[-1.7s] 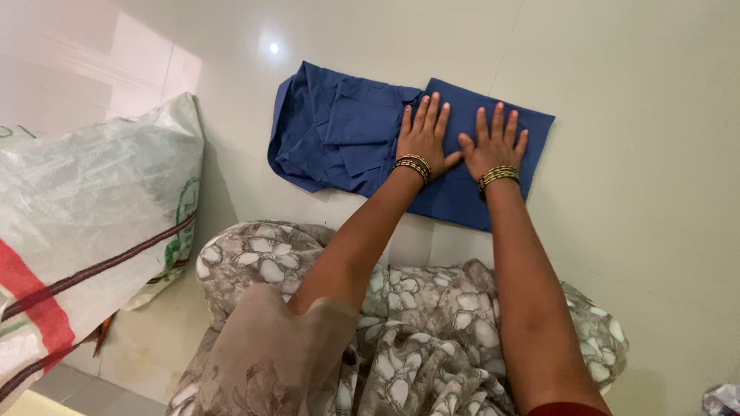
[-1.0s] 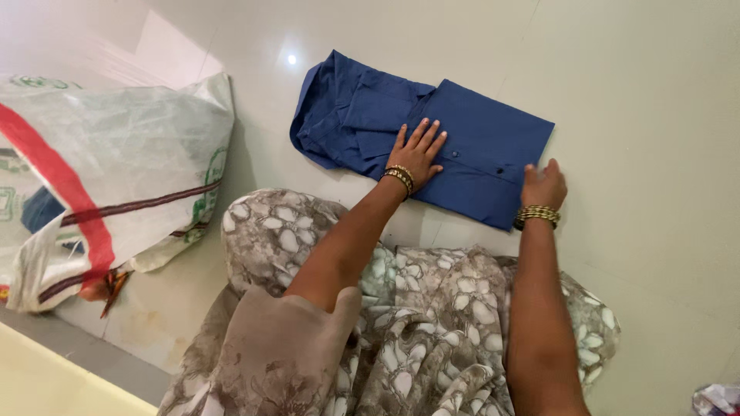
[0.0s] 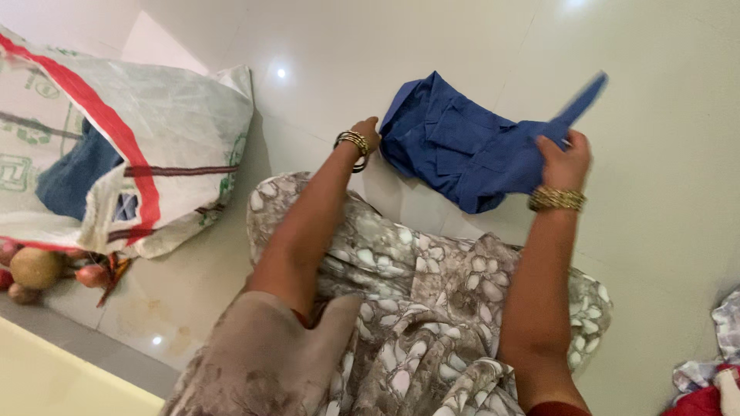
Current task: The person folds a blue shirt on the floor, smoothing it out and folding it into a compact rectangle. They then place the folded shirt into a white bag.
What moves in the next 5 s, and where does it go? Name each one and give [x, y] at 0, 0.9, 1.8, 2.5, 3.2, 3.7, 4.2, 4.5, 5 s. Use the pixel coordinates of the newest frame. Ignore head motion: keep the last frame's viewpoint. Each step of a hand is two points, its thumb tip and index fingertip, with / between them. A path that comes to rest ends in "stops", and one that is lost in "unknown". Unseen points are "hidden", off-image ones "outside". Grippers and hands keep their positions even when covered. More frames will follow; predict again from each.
blue shirt: [480, 148] [446, 133] [476, 149] [476, 152] [476, 152] [476, 152] [476, 152] [476, 152] [477, 140]
left hand: [378, 135]/[377, 119] [399, 166]/[396, 160] [436, 182]/[429, 176] [474, 123]/[478, 97] [439, 114]/[428, 84] [453, 176]/[452, 144] [455, 215]/[464, 178] [446, 207]/[458, 185] [438, 166]/[447, 161]
right hand: [539, 139]/[556, 130] [424, 181]/[420, 165] [482, 179]/[483, 177] [468, 123]/[496, 103] [493, 143]/[521, 124] [476, 179]/[487, 158] [485, 204]/[506, 186] [460, 209]/[486, 180] [493, 201]/[510, 174]

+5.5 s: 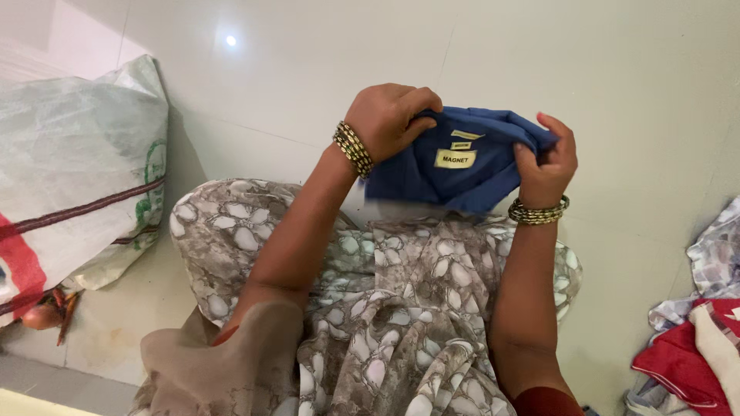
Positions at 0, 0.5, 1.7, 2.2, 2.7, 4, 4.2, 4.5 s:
blue shirt: [453, 164] [438, 134] [431, 132] [433, 126] [437, 129] stops
left hand: [432, 118]/[431, 104] [406, 124]/[393, 123] [427, 131]/[426, 120] [433, 152]/[435, 134] [434, 152]/[434, 136] [444, 117]/[449, 120] [447, 118]/[455, 121] [451, 126]/[456, 132]
right hand: [518, 143]/[538, 121] [500, 124]/[504, 119] [463, 128]/[464, 128] [448, 132]/[448, 124] [446, 150]/[470, 137] [490, 125]/[488, 111] [480, 130]/[488, 89] [475, 128]/[481, 122]

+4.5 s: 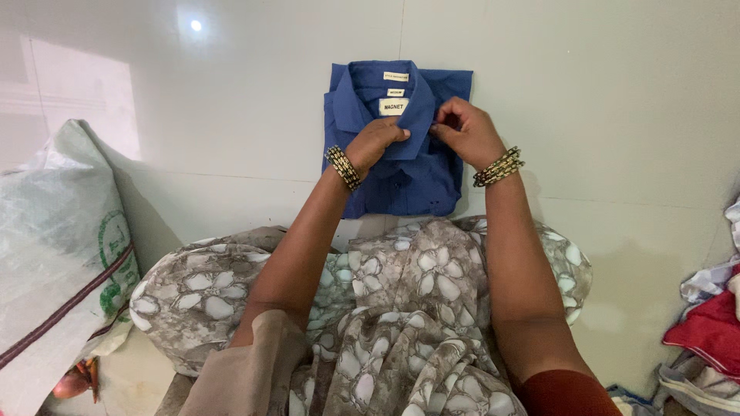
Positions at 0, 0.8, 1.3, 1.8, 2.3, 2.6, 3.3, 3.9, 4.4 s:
blue shirt: [397, 140] [403, 131] [407, 120] [404, 116] [397, 121] [397, 118] [399, 121] stops
left hand: [406, 132]/[414, 135] [409, 128]/[419, 127] [405, 117]/[400, 121] [419, 136]/[409, 89] [448, 90]/[435, 62] [447, 75]/[445, 45] [450, 42]/[425, 32] [394, 26]/[380, 17] [334, 111]/[319, 109]
right hand: [435, 127]/[440, 119] [453, 117]/[453, 117] [469, 108]/[473, 99] [450, 131]/[475, 88] [441, 128]/[467, 82] [440, 139]/[471, 95] [441, 140]/[463, 138] [460, 118]/[471, 122] [469, 104]/[473, 119]

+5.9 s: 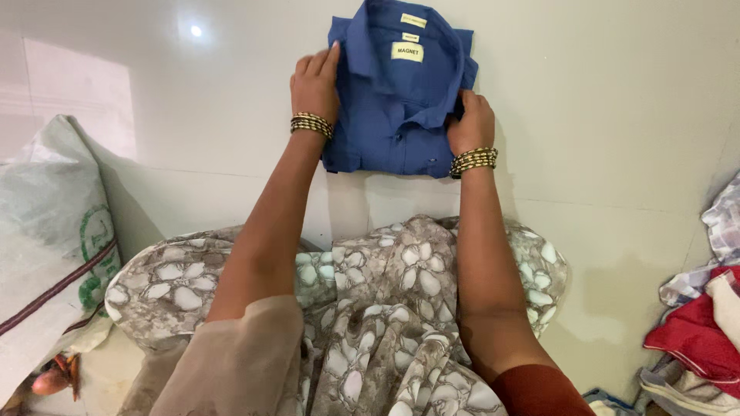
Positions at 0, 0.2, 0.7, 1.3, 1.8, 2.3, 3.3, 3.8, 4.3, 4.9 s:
blue shirt: [397, 92] [399, 93] [396, 92] [396, 92] [396, 92] [404, 123] [338, 221] outside outside outside
left hand: [329, 74]/[336, 47] [334, 87]/[332, 61] [385, 129]/[374, 95] [371, 115]/[357, 78] [370, 137]/[362, 106] [358, 163]/[345, 131] [311, 277]/[306, 270] outside outside outside
right hand: [456, 116]/[459, 94] [472, 103]/[479, 84] [401, 127]/[417, 112] [428, 110]/[442, 102] [442, 128]/[464, 103] [435, 155]/[472, 120] [385, 215]/[383, 196] outside outside outside

